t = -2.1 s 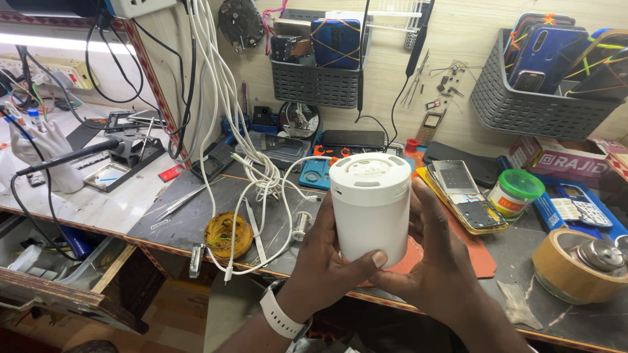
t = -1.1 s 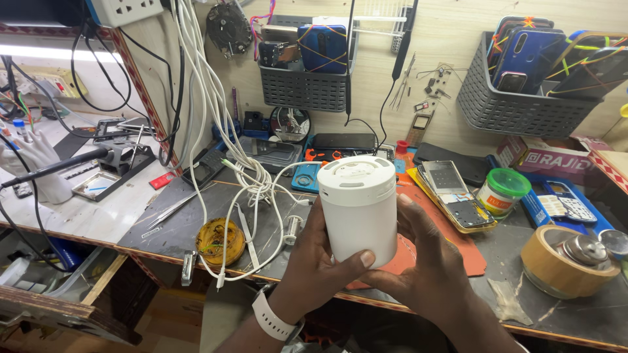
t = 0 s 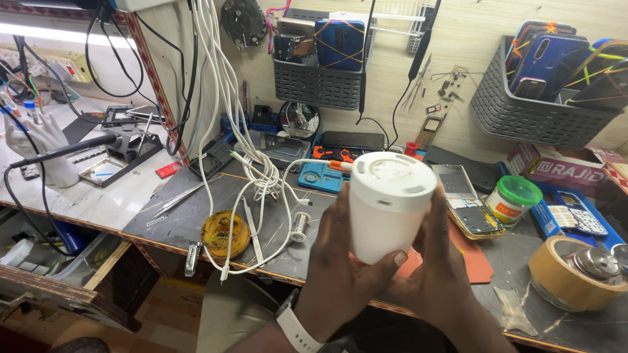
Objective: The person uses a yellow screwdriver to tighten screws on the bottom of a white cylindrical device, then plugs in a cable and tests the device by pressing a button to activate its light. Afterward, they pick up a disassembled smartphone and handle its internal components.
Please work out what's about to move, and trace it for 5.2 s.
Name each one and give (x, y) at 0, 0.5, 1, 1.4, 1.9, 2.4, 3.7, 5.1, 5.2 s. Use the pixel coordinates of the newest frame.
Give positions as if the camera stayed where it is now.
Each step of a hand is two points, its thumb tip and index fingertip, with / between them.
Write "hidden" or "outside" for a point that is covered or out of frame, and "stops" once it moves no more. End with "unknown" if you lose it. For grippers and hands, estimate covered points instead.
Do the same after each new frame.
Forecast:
white cylindrical lamp speaker: (389, 206) (418, 208) (408, 204) (395, 211) (394, 213) (394, 214) (413, 207) hidden hidden
left hand: (398, 256)/(344, 183) (415, 282)/(383, 218) (392, 251)/(373, 204) (367, 191)/(368, 179) (368, 194)/(365, 185) (368, 194)/(368, 184) (351, 181)/(359, 195) (193, 254)/(185, 201) (173, 261)/(165, 205)
right hand: (367, 270)/(448, 191) (415, 259)/(411, 196) (398, 243)/(400, 191) (384, 244)/(392, 183) (381, 248)/(391, 190) (381, 248)/(393, 192) (395, 230)/(411, 186) (395, 279)/(398, 255) (397, 279)/(400, 256)

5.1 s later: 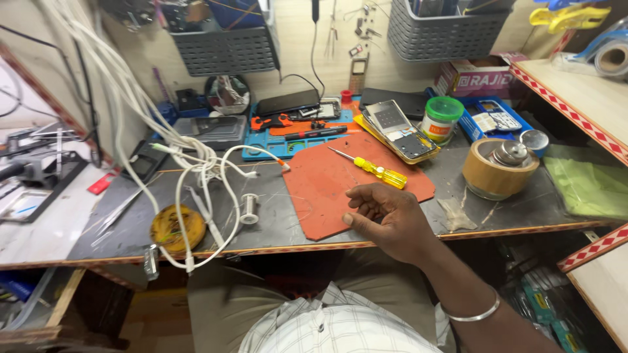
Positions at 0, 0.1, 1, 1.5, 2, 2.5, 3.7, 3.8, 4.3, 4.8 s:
white cable with orange plug: (235, 201) (235, 201) (235, 201) (235, 201) (235, 201) (213, 182) (246, 201) (246, 201) (234, 208) (132, 281)
tangled bundle of white cables: (204, 165) (204, 165) (204, 165) (204, 165) (214, 154) (210, 109) outside outside (140, 161) (140, 161)
small solder wire spool: (249, 208) (249, 208) (249, 208) (249, 208) (249, 208) (249, 208) (268, 181) (266, 179) (231, 175) (259, 110)
left hand: (122, 254)/(104, 206) (101, 266)/(83, 216) unknown
right hand: (348, 220)/(349, 198) (350, 219)/(350, 198) (360, 215)/(357, 198) (356, 216)/(353, 197) (340, 233)/(342, 209) (271, 237)/(268, 175) (258, 194)/(259, 181) (257, 195)/(255, 178) (220, 185)/(219, 163) (239, 118)/(249, 114)

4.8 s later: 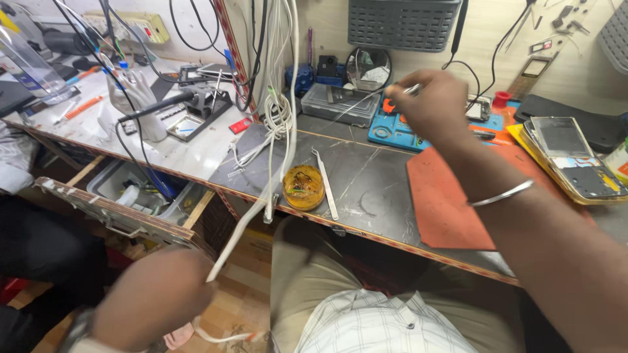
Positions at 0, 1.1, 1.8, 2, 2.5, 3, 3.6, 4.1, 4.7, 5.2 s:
small solder wire spool: (410, 90) (343, 142) stops
yellow screwdriver: hidden (519, 213) (532, 210) (524, 201) (498, 189) (498, 189) (498, 189) (442, 203) (365, 157) (365, 157)
yellow screen packet: (521, 139) (521, 139) (521, 139) (521, 139) (521, 139) (530, 141) (541, 130) (546, 124) (550, 154) (549, 138)
phone midframe with black cover: (571, 157) (571, 157) (571, 157) (571, 157) (571, 157) (571, 148) (513, 149) (516, 139) (480, 166) (482, 171)
clear yellowish phone case: (577, 173) (577, 173) (577, 173) (577, 173) (577, 173) (571, 165) (509, 158) (512, 151) (480, 177) (482, 181)
silver-backed phone display panel: (560, 136) (560, 136) (560, 136) (560, 136) (560, 136) (567, 134) (507, 138) (511, 130) (461, 154) (460, 156)
left hand: (212, 288)/(200, 283) (441, 245)/(413, 238) (473, 149)/(453, 154) (477, 153)/(456, 158) (482, 164)/(461, 168) (482, 155)/(458, 162) (471, 133)/(447, 138) (454, 168)/(437, 126) (452, 125)/(454, 111) (490, 116)/(472, 113)
right hand: (387, 94)/(397, 92) (503, 189)/(505, 178) (491, 181)/(498, 171) (488, 183)/(495, 168) (478, 157)/(494, 141) (550, 176)/(608, 130) (507, 174)/(551, 122) (504, 170)/(558, 114) (531, 171)/(580, 141) (539, 160)/(584, 107)

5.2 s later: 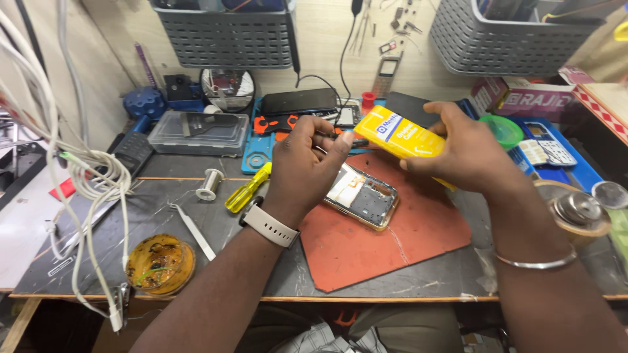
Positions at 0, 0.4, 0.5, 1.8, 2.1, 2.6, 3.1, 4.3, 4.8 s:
yellow screen packet: (410, 140) (370, 134) (372, 127) (568, 57) (416, 119) (375, 124) stops
smartphone with exposed battery: hidden hidden hidden (324, 100) (327, 106) (365, 175) (338, 133) (337, 150) (343, 161)
left hand: (348, 137)/(332, 133) (330, 132)/(338, 122) (327, 130)/(338, 119) (284, 110)/(290, 104) (288, 113)/(289, 106) (341, 144)/(339, 129) (330, 134)/(346, 135) (309, 119)/(374, 148) (325, 128)/(387, 159)
right hand: (405, 169)/(430, 107) (423, 118)/(429, 87) (440, 96)/(434, 90) (590, 63)/(610, 57) (476, 114)/(498, 93) (376, 174)/(363, 168) (366, 150)/(351, 138) (398, 131)/(405, 132) (390, 140)/(381, 114)

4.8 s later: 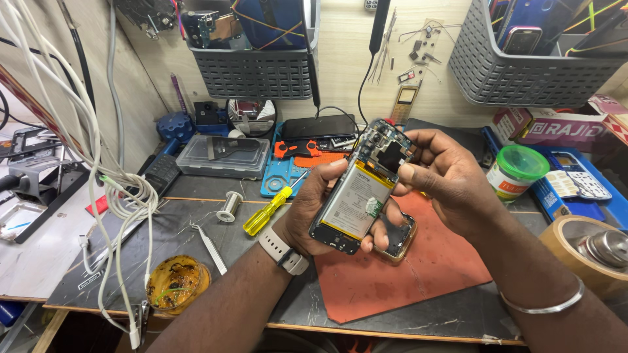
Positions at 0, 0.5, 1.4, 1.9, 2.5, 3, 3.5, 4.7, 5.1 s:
smartphone with exposed battery: (360, 188) (371, 200) (366, 186) (319, 150) (330, 154) (328, 154) (322, 154) (343, 167) (347, 199)
phone midframe with black cover: (394, 235) (394, 235) (394, 235) (394, 235) (371, 219) (371, 207) (394, 178) (407, 170) (416, 161)
silver-backed phone display panel: (340, 199) (340, 199) (340, 199) (340, 199) (340, 199) (349, 197) (370, 190) (337, 182) (337, 182)
left hand: (343, 156)/(403, 188) (363, 173)/(405, 210) (348, 163)/(398, 186) (306, 141)/(338, 138) (321, 147)/(343, 144) (319, 147)/(341, 142) (314, 146)/(335, 137) (343, 164)/(356, 153) (352, 180)/(365, 154)
right hand: (406, 169)/(399, 143) (395, 179)/(389, 160) (427, 149)/(409, 129) (384, 195)/(392, 173) (388, 222)/(395, 209) (400, 200)/(397, 187) (424, 147)/(420, 135) (445, 132)/(442, 127) (459, 124)/(454, 115)

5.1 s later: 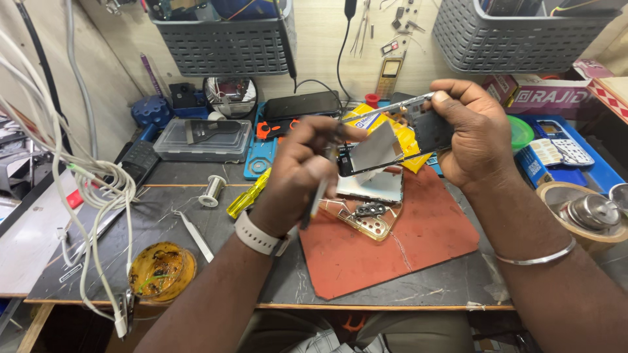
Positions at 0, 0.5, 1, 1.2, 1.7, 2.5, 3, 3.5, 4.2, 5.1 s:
smartphone with exposed battery: (323, 178) (331, 157) (365, 194) (366, 198) (365, 200) (360, 192) stops
phone midframe with black cover: (392, 135) (395, 145) (368, 186) (368, 189) (367, 191) (356, 185) stops
left hand: (326, 158)/(341, 130) (313, 128)/(354, 141) (353, 154)/(384, 168) (363, 172)/(374, 173) (369, 184)/(375, 177) (362, 177)/(370, 174) (357, 170)/(368, 175) (357, 178)/(367, 175) (361, 181)/(369, 175) (357, 173)/(363, 170)
right hand: (441, 95)/(436, 85) (443, 104)/(442, 93) (388, 128)/(386, 125) (376, 137)/(382, 132) (370, 137)/(381, 134) (369, 169)/(375, 119) (369, 169)/(375, 120) (368, 166)/(376, 128) (364, 169)/(370, 131) (363, 166)/(372, 133)

